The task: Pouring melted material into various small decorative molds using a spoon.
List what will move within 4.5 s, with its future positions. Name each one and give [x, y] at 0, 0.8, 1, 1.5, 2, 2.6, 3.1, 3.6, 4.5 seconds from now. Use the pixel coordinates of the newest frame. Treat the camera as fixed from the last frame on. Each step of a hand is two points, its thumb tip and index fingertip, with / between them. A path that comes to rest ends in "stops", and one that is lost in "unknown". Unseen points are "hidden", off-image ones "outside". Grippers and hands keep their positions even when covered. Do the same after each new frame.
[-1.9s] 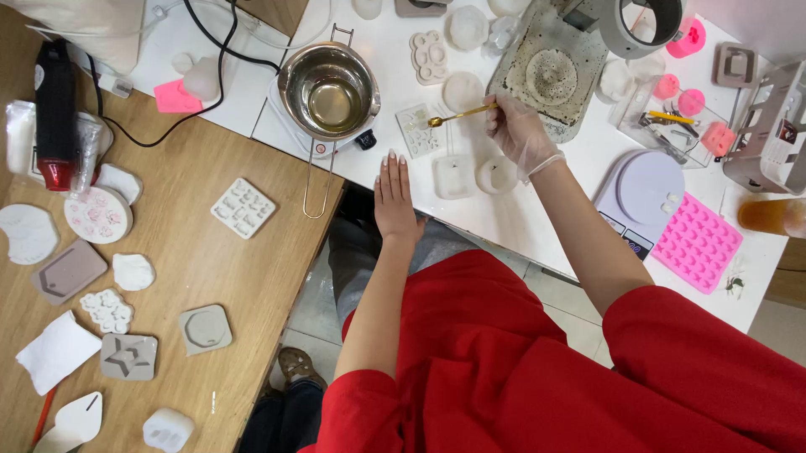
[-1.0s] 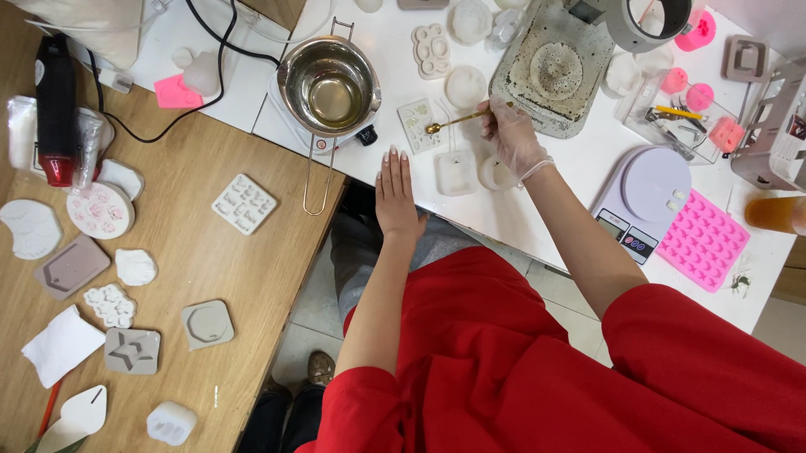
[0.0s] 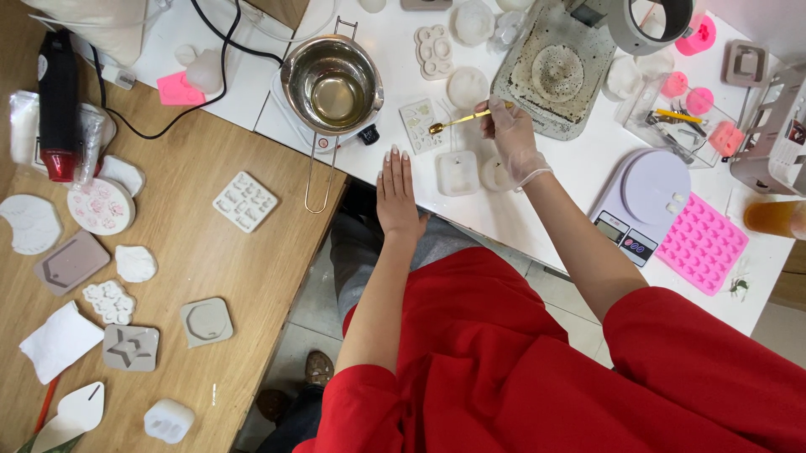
small gold spoon: [462, 120] [445, 120] [446, 125] [450, 126] [446, 118] [449, 110] [449, 113] stops
left hand: [425, 212]/[405, 154] [427, 213]/[406, 154] [428, 213]/[406, 155] [430, 213]/[407, 156] [430, 212]/[407, 154] [424, 211]/[409, 151] [404, 202]/[408, 146] [404, 198]/[409, 144] [405, 205]/[407, 144]
right hand: [493, 99]/[476, 111] [445, 113]/[450, 117] [446, 118]/[452, 129] [451, 115]/[452, 131] [443, 104]/[446, 118] [443, 95]/[449, 114] [436, 98]/[445, 120] [441, 99]/[451, 119] [439, 104]/[445, 117]

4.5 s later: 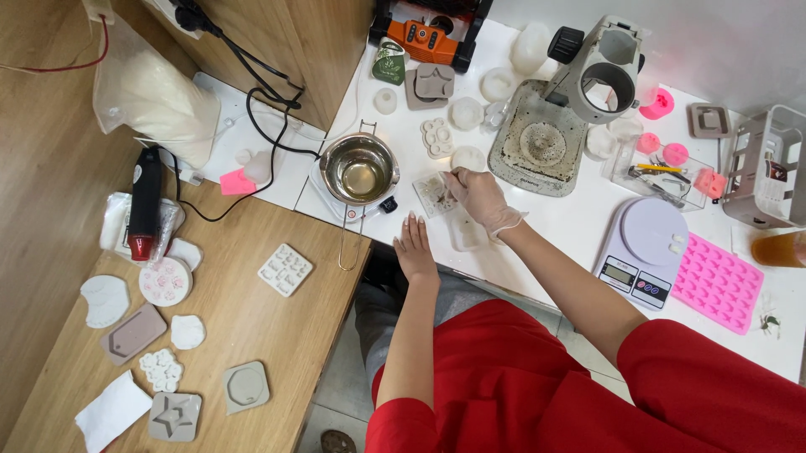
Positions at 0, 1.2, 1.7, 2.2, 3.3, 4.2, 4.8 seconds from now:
small gold spoon: [450, 187] [459, 188] [423, 156] [384, 179] [396, 172] [468, 190] [465, 192]
right hand: [444, 179]/[451, 190] [455, 175]/[461, 194] [466, 128]/[438, 150] [405, 149]/[390, 172] [426, 143]/[407, 160] [504, 171]/[483, 184] [498, 171]/[479, 188]

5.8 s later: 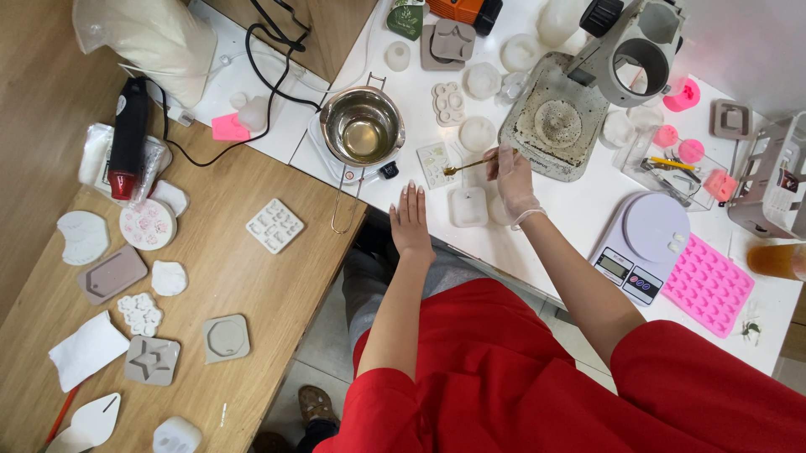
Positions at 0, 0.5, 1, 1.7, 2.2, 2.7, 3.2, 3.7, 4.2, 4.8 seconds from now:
small gold spoon: [472, 164] [466, 159] [456, 159] [456, 162] [472, 155] [403, 135] [390, 148] [396, 144] [451, 140] [479, 168]
right hand: [506, 143]/[485, 157] [486, 137]/[470, 158] [458, 143]/[454, 161] [455, 145]/[456, 168] [507, 135]/[488, 148] [428, 112]/[406, 128] [411, 122]/[392, 142] [433, 115]/[410, 132] [493, 116]/[471, 131] [518, 154]/[497, 165]

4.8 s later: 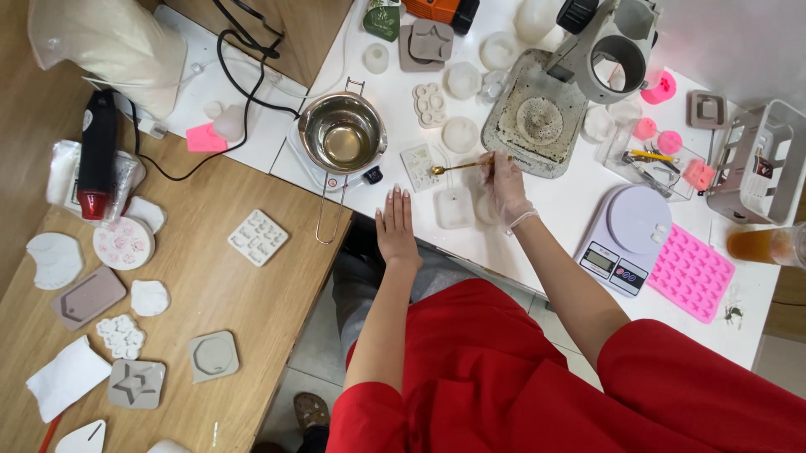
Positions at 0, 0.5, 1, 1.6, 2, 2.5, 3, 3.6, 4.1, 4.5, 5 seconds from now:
small gold spoon: [462, 165] [461, 166] [460, 166] [453, 162] [444, 164] [444, 172] [444, 174] [445, 167] [446, 163] [474, 124] [396, 128]
left hand: [412, 258]/[406, 192] [414, 259]/[406, 192] [414, 260]/[407, 193] [414, 260]/[407, 193] [414, 258]/[408, 192] [414, 255]/[408, 190] [417, 256]/[408, 191] [415, 255]/[407, 191] [417, 256]/[407, 191] [414, 257]/[410, 192] [415, 241]/[415, 194]
right hand: [501, 150]/[479, 161] [494, 147]/[473, 163] [491, 146]/[470, 162] [466, 146]/[452, 164] [452, 156]/[450, 174] [447, 180]/[450, 182] [447, 182]/[451, 186] [452, 175]/[453, 180] [455, 164]/[454, 174] [521, 105]/[499, 119] [429, 95]/[409, 120]

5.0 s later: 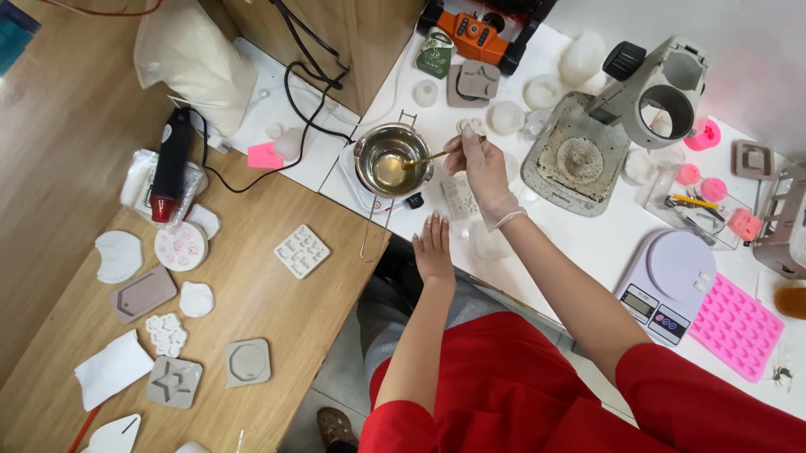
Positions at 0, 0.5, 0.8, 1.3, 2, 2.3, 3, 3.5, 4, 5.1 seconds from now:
small gold spoon: [435, 156] [503, 193] [492, 215] [481, 213] [480, 199] [477, 198] [486, 200] [505, 186] [459, 139] [422, 178]
left hand: [439, 263]/[444, 218] [394, 274]/[395, 281] [386, 276]/[396, 283] [386, 280]/[393, 279] [387, 285]/[394, 285] [387, 282]/[395, 283] [390, 283]/[397, 283] [389, 277]/[398, 278] [394, 277]/[407, 273] [395, 279]/[405, 279]
right hand: [469, 127]/[447, 149] [541, 164]/[520, 188] [501, 209]/[494, 227] [483, 204]/[486, 221] [482, 185]/[483, 207] [477, 180]/[483, 205] [495, 182]/[493, 210] [556, 163]/[531, 181] [496, 110]/[470, 135] [439, 152]/[423, 177]

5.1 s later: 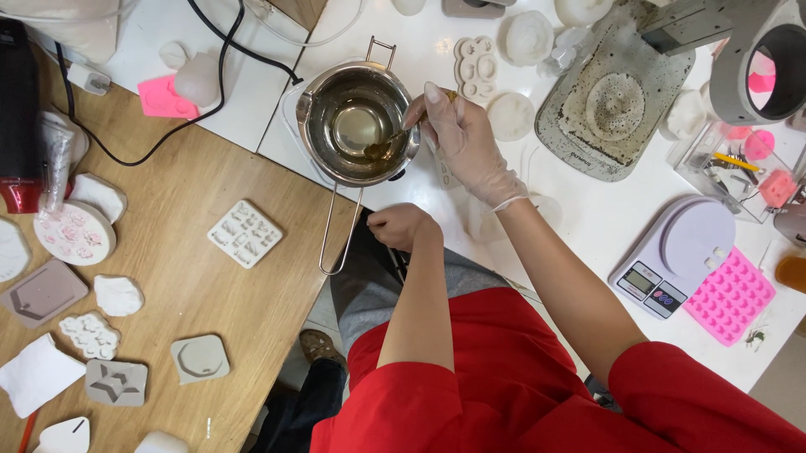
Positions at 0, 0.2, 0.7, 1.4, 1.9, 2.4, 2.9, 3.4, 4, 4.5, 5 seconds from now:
small gold spoon: [405, 128] [405, 131] [465, 123] [515, 161] [509, 160] [503, 162] [500, 162] [500, 136] [399, 134] [389, 140] [421, 133]
right hand: [436, 88]/[408, 122] [429, 88]/[408, 132] [522, 77]/[488, 112] [573, 140]/[534, 158] [557, 144]/[522, 158] [543, 146]/[508, 163] [528, 153]/[501, 169] [572, 117]/[522, 129] [446, 106]/[408, 129] [435, 101]/[398, 131] [470, 89]/[434, 121]

